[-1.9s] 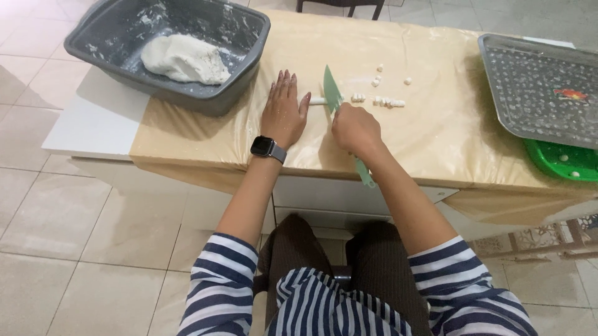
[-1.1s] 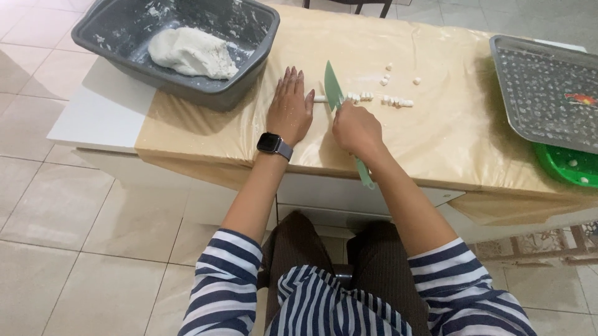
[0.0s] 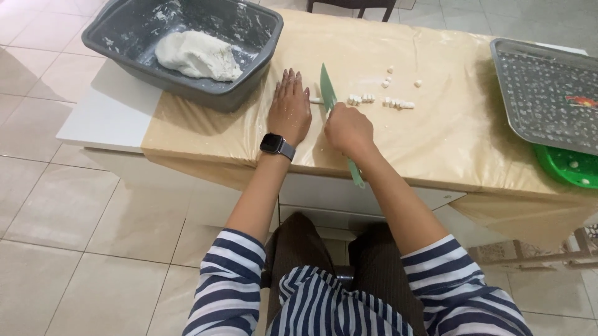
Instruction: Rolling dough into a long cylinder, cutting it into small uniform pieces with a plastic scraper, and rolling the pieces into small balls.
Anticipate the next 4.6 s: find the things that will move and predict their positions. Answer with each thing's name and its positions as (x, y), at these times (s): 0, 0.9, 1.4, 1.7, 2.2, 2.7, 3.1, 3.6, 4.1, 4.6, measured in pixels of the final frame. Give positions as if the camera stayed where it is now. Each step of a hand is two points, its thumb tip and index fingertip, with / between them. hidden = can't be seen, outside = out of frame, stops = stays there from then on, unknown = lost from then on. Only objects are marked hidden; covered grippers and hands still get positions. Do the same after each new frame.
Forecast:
mint green plastic spatula: (337, 116) (334, 114) (350, 108) (371, 97) (397, 130) (396, 136) (383, 137) stops
left hand: (308, 90)/(299, 75) (304, 92)/(297, 75) (314, 93)/(311, 86) (317, 91)/(315, 86) (382, 118)/(378, 101) (378, 97)/(387, 77) (404, 80)/(396, 47) (385, 66)/(380, 50) (392, 71)/(391, 65) (397, 64)/(387, 59)
right hand: (333, 122)/(339, 123) (330, 119)/(334, 122) (346, 104)/(346, 118) (377, 108)/(383, 116) (398, 130)/(392, 116) (403, 138)/(404, 124) (400, 89)/(400, 74) (394, 85)/(394, 72) (393, 75)/(394, 63) (395, 75)/(397, 61)

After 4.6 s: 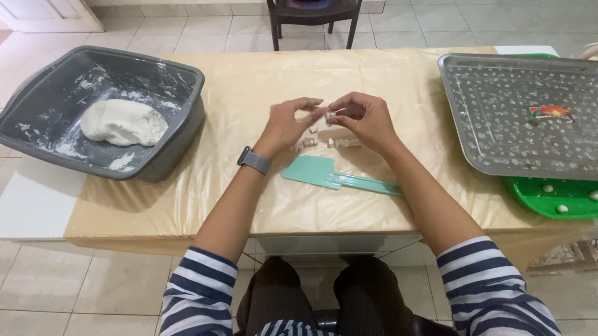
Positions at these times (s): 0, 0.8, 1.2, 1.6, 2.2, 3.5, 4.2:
bunch of small white dough pieces: (324, 143) (317, 138) (306, 139) (311, 133) (316, 131) (312, 131) (330, 136)
left hand: (329, 110)/(322, 101) (304, 153)/(293, 133) (291, 153)/(291, 140) (301, 151)/(306, 133) (301, 139)/(305, 116) (297, 132)/(297, 118) (318, 144)/(314, 133)
right hand: (328, 122)/(328, 107) (327, 151)/(328, 139) (310, 149)/(309, 139) (323, 135)/(317, 128) (331, 135)/(321, 130) (326, 136)/(322, 131) (354, 126)/(349, 115)

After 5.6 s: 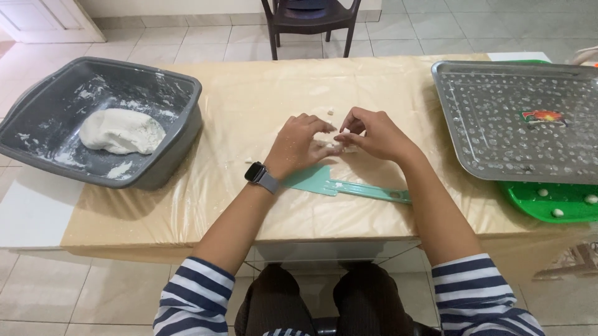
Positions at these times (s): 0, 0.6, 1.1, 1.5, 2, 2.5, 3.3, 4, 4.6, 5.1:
bunch of small white dough pieces: (330, 143) (338, 143) (341, 142) (327, 140) (327, 140) (327, 140) (327, 140) (327, 140) (327, 140) (313, 145)
left hand: (337, 153)/(333, 131) (331, 148)/(329, 144) (336, 141)/(336, 135) (306, 118)/(304, 111) (313, 123)/(308, 120) (302, 121)/(304, 120) (307, 134)/(310, 116) (253, 166)/(253, 144) (272, 152)/(274, 142) (306, 151)/(275, 127)
right hand: (342, 139)/(343, 133) (356, 153)/(354, 147) (362, 142)/(359, 128) (351, 134)/(347, 127) (347, 139)/(346, 133) (353, 128)/(349, 128) (374, 114)/(370, 108) (369, 112)/(370, 98) (355, 147)/(350, 137) (319, 169)/(334, 130)

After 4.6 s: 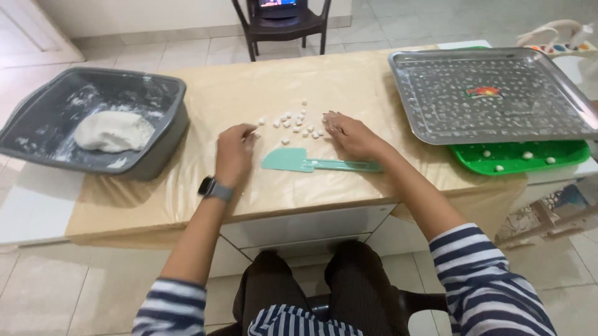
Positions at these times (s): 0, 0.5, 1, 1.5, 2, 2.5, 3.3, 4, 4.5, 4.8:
bunch of small white dough pieces: (298, 125) (290, 128) (290, 128) (279, 132) (296, 125) (314, 117) (329, 102) (345, 95) stops
left hand: (254, 136)/(255, 128) (283, 132)/(255, 116) (276, 115)/(276, 107) (242, 112)/(249, 111) (241, 116)/(247, 116) (244, 117)/(248, 116) (246, 119)/(249, 118) stops
right hand: (326, 127)/(322, 120) (296, 147)/(307, 115) (286, 111)/(283, 106) (266, 144)/(261, 130) (270, 145)/(262, 140) (288, 138)/(278, 127) (310, 119)/(303, 109) (342, 96)/(338, 88) (359, 116)/(365, 110) (370, 107)/(365, 98)

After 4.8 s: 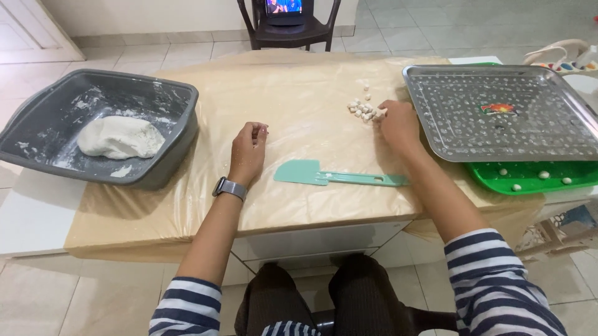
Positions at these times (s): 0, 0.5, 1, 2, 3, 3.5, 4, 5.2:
left hand: (263, 125)/(265, 128) (264, 123)/(266, 124) (270, 117)/(317, 100) (303, 151)/(314, 97) (311, 168)/(320, 98) (318, 174)/(332, 113) (290, 145)/(315, 106) (282, 128)/(330, 111)
right hand: (385, 119)/(380, 108) (379, 115)/(377, 102) (302, 144)/(295, 125) (278, 137)/(305, 97) (361, 124)/(346, 88) (332, 134)/(324, 84) (321, 178)/(306, 112) (318, 152)/(310, 103)

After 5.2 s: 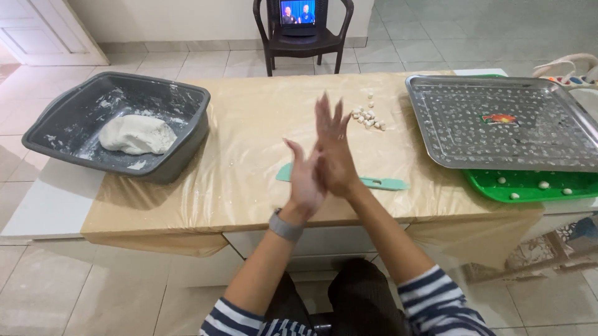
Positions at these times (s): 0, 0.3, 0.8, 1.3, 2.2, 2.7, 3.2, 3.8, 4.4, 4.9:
small white dough ball: hidden hidden (338, 151) (319, 141) hidden hidden (417, 102) stops
left hand: (283, 132)/(329, 118) (290, 134)/(328, 118) (329, 154)/(339, 134) (316, 134)/(329, 140) (308, 112)/(304, 126) (301, 121)/(295, 130) (303, 126)/(296, 120) (306, 125)/(302, 121) (286, 113)/(317, 97) (275, 126)/(303, 91)
right hand: (314, 155)/(310, 110) (310, 178)/(305, 120) (359, 100)/(361, 73) (321, 147)/(316, 127) (445, 91)/(440, 88) (418, 96)/(414, 93) (384, 124)/(384, 122) (376, 116)/(377, 114) (291, 131)/(285, 116) (288, 149)/(282, 130)

